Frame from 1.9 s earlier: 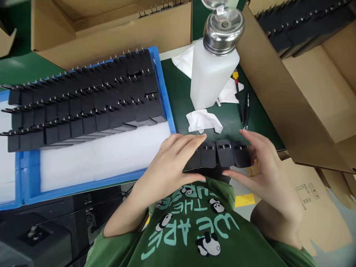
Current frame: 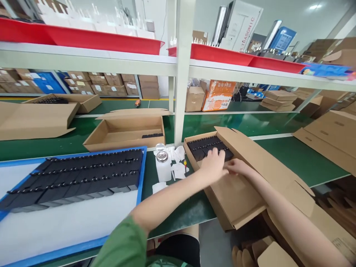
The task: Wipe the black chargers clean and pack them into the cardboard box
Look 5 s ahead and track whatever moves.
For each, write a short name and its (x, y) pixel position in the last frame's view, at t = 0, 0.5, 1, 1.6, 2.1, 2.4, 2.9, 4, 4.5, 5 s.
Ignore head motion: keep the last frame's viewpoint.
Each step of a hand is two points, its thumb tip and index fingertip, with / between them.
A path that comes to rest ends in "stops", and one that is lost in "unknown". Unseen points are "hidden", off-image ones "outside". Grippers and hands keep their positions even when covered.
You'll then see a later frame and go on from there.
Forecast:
pair of black chargers: (115, 185) (115, 185) (115, 185) (109, 187) (109, 186) (117, 185) (120, 185) (151, 211) (151, 211) (154, 212)
pair of black chargers: (131, 182) (131, 182) (131, 182) (127, 181) (129, 182) (134, 182) (133, 183) (174, 212) (174, 212) (174, 207)
white wiping cloth: (160, 188) (160, 188) (160, 188) (160, 188) (160, 188) (160, 188) (160, 188) (160, 188) (164, 186) (170, 218)
left hand: (229, 174)/(225, 161) (96, 233)/(93, 222) (103, 201)/(100, 181) (112, 191)/(111, 180) (112, 188)/(112, 176) (124, 190)/(124, 178) (124, 190)/(124, 180) (153, 251)/(155, 249) (133, 235)/(131, 205) (156, 227)/(158, 192)

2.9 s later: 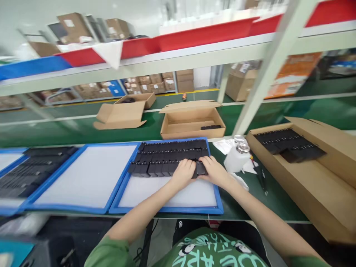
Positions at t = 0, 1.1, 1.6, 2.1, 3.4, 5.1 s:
pair of black chargers: (194, 168) (238, 195) (238, 195) (237, 197) (240, 191) (232, 204)
pair of black chargers: (204, 168) (259, 201) (259, 201) (257, 197) (257, 191) hidden
white wiping cloth: (240, 182) (240, 182) (243, 175) (257, 209) (301, 203) (230, 183)
left hand: (197, 172)/(195, 164) (258, 231)/(260, 230) (229, 212)/(222, 187) (238, 210)/(236, 180) (245, 212)/(244, 187) (264, 214)/(272, 210)
right hand: (195, 172)/(196, 162) (266, 177)/(261, 174) (251, 177)/(251, 181) (263, 222)/(252, 205) (286, 221)/(271, 207) (228, 181)/(229, 185)

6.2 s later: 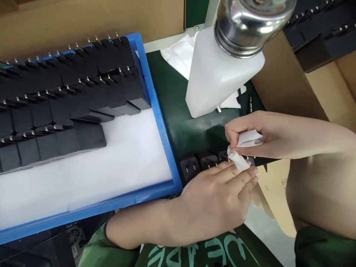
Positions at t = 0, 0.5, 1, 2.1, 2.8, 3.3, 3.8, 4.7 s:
white wiping cloth: (243, 148) (228, 149) hidden (330, 126) (232, 145) (237, 143) (234, 146) (227, 152)
right hand: (233, 148)/(242, 154) (227, 149)/(235, 154) unknown

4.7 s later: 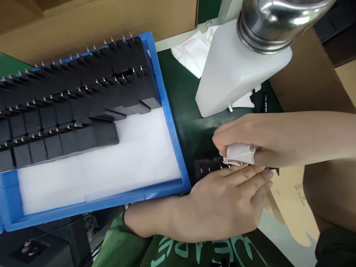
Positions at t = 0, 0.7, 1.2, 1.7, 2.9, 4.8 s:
pair of black chargers: (212, 168) (211, 166) (214, 168) (213, 172) outside hidden
pair of black chargers: (253, 167) (254, 166) (252, 165) hidden (159, 203) hidden
white wiping cloth: (240, 154) (243, 150) (234, 137) (228, 127) stops
left hand: (264, 192)/(272, 179) (262, 193)/(273, 181) (265, 221)/(278, 208) (214, 191)/(205, 145) outside/(27, 245) unknown

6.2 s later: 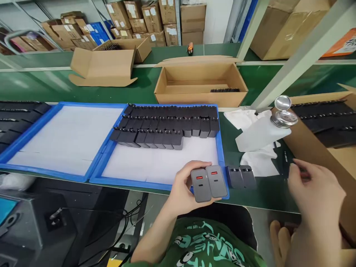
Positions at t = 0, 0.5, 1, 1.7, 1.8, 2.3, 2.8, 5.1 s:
pair of black chargers: (209, 183) (205, 185) (202, 187) (199, 192) (198, 192) (199, 193) (198, 192) hidden
black tweezers: (286, 162) (282, 169) hidden hidden hidden (227, 200) hidden (320, 183)
left hand: (218, 201)/(211, 166) (216, 203)/(206, 167) (215, 202)/(202, 169) (210, 207)/(198, 173) (209, 208)/(198, 173) (208, 207)/(198, 174) (206, 203)/(196, 174) unknown

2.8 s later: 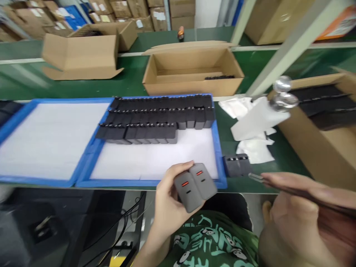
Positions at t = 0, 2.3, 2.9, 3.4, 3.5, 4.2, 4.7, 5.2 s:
pair of black chargers: (195, 186) hidden (210, 173) (196, 171) (196, 171) (198, 175) (198, 174) (196, 176)
black tweezers: hidden (316, 165) (277, 168) (208, 174) (209, 175) (217, 188) (212, 187) (216, 192)
right hand: (285, 183)/(312, 184) (283, 165)/(291, 164) unknown

